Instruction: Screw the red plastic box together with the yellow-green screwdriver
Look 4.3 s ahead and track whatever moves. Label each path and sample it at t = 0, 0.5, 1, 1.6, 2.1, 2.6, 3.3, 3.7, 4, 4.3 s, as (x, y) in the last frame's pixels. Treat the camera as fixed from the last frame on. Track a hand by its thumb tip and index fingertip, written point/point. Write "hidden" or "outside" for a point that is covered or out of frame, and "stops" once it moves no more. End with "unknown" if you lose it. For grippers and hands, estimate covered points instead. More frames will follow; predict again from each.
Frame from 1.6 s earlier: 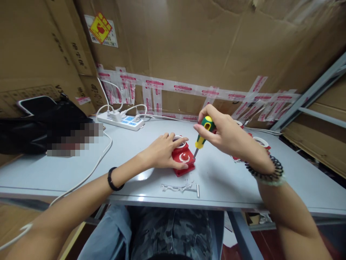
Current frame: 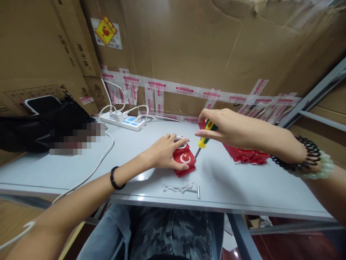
yellow-green screwdriver: (205, 138) (201, 138) (205, 140) (205, 138) (202, 136) (203, 136) (231, 148) (202, 154) (201, 154) (202, 167)
right hand: (199, 132)/(202, 125) (196, 134)/(196, 128) (203, 126)/(199, 121) (201, 136)/(195, 122) (200, 130)/(199, 121) (202, 133)/(198, 123) (198, 127)/(201, 135) (192, 157)/(201, 163) (194, 158)/(196, 159) (196, 172)/(196, 174)

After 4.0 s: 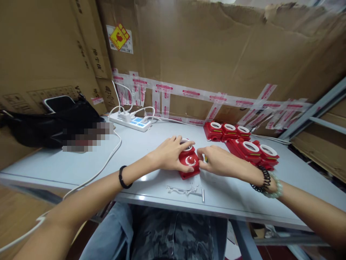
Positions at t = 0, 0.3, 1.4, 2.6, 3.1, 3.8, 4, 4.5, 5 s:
yellow-green screwdriver: (207, 158) (208, 171) (211, 142) (202, 140) (201, 140) (201, 139) (202, 139) stops
red plastic box with white rings: (188, 160) (188, 160) (180, 156) stops
left hand: (193, 171)/(195, 144) (193, 172)/(195, 144) (185, 165)/(189, 143) (185, 164)/(186, 147) stops
right hand: (200, 161)/(202, 162) (202, 176)/(201, 178) (220, 99)/(218, 125) (197, 129)/(200, 129) (198, 136)/(195, 134) (201, 132)/(198, 129) (196, 129)/(199, 126) (201, 134)/(199, 128) (202, 131)/(202, 126)

